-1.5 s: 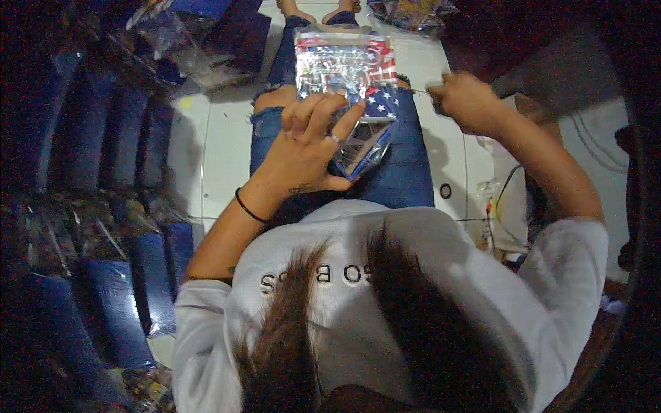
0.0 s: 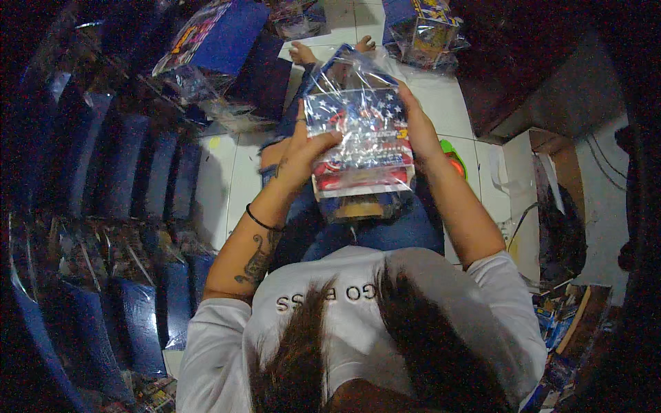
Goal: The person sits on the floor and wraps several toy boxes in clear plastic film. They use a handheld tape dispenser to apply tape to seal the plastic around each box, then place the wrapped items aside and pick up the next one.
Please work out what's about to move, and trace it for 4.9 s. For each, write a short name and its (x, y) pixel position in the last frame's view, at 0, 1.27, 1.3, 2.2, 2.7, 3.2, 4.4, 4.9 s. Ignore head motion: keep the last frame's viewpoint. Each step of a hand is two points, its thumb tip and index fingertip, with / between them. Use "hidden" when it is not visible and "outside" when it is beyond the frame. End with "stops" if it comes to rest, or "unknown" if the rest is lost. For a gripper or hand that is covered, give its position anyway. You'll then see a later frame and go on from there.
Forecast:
flag-print toy box in clear plastic film: (358, 136) (357, 134) (358, 135) (361, 140) (368, 159) (366, 152) (346, 147) (311, 105)
green and orange tape dispenser: (452, 161) (452, 161) (452, 161) (465, 159) (286, 133) (384, 104) (453, 175) (453, 175)
left hand: (336, 134)/(304, 105) (353, 188)/(334, 92) (355, 188)/(334, 94) (361, 187)/(372, 145) (368, 197)/(376, 153) (365, 191)/(373, 154) (294, 95)/(287, 87) (376, 179)/(392, 150)
right hand: (395, 82)/(381, 74) (369, 48)/(386, 4) (367, 82)/(379, 34) (470, 160)/(473, 160) (287, 134)/(277, 115) (447, 120)/(380, 102) (390, 95)/(373, 107) (349, 61)/(340, 66)

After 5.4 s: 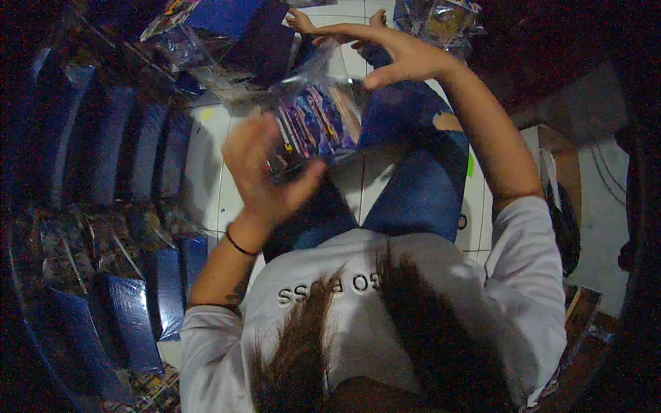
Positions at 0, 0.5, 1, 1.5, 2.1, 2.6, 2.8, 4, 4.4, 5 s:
flag-print toy box in clear plastic film: (322, 122) (306, 145) (313, 137) (315, 133) (310, 139) (310, 136) (313, 136) (322, 126) (312, 128) (316, 134)
left hand: (331, 166)/(305, 131) (282, 154)/(275, 153) (295, 105)/(295, 107) (309, 85)/(308, 83) (309, 87)/(322, 92) (307, 82)/(321, 91) (308, 91)/(309, 89) (307, 119)/(298, 111) (298, 108)/(283, 94) (317, 93)/(317, 100)
right hand: (347, 76)/(319, 39) (335, 119)/(326, 98) (324, 91)/(322, 73) (342, 98)/(337, 84) (325, 94)/(324, 76) (330, 86)/(328, 75) (333, 94)/(333, 83) (357, 84)/(353, 69) (338, 100)/(331, 87) (337, 94)/(327, 80)

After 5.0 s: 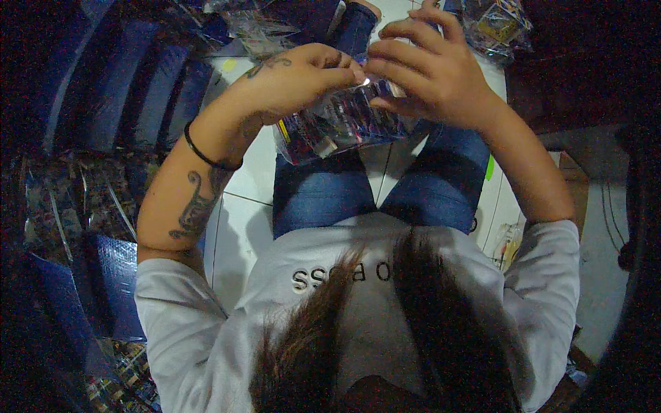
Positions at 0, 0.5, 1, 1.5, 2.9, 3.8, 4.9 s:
flag-print toy box in clear plastic film: (349, 116) (370, 101) (350, 109) (350, 112) (359, 108) (364, 104) (378, 98)
left hand: (360, 74)/(355, 80) (350, 95)/(352, 85) (330, 101)/(322, 70) (361, 80)/(355, 83) (357, 103)/(346, 91) (349, 105)/(345, 97) (331, 116)/(329, 104)
right hand: (380, 79)/(375, 63) (413, 79)/(408, 62) (385, 99)/(368, 81) (381, 97)/(372, 78) (384, 104)/(378, 90) (426, 81)/(423, 62) (357, 141)/(342, 117)

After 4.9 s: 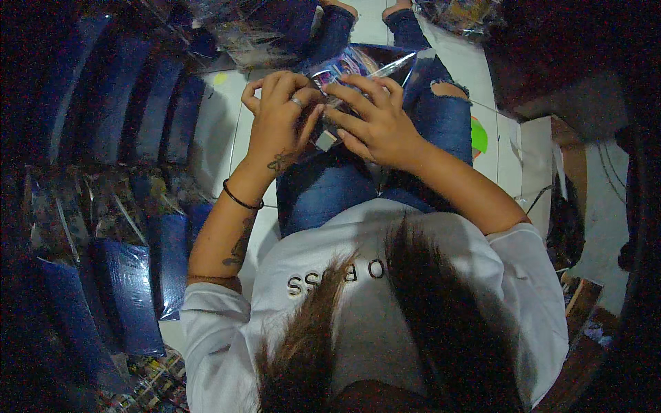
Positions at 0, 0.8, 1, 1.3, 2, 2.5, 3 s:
flag-print toy box in clear plastic film: (356, 91) (355, 94) (361, 99) (361, 97) (343, 71) (357, 89) (367, 100)
green and orange tape dispenser: (478, 137) (471, 128) (509, 74) (302, 88) (390, 169) (303, 68) (313, 72)
left hand: (314, 114)/(311, 102) (353, 151)/(349, 109) (357, 153)/(356, 116) (354, 151)/(353, 114) (344, 111)/(328, 76) (358, 146)/(351, 114) (366, 161)/(367, 136)
right hand: (342, 134)/(324, 112) (474, 122)/(489, 125) (517, 86)/(520, 75) (327, 29)/(337, 15) (435, 120)/(423, 81) (306, 42)/(304, 21) (302, 45)/(303, 32)

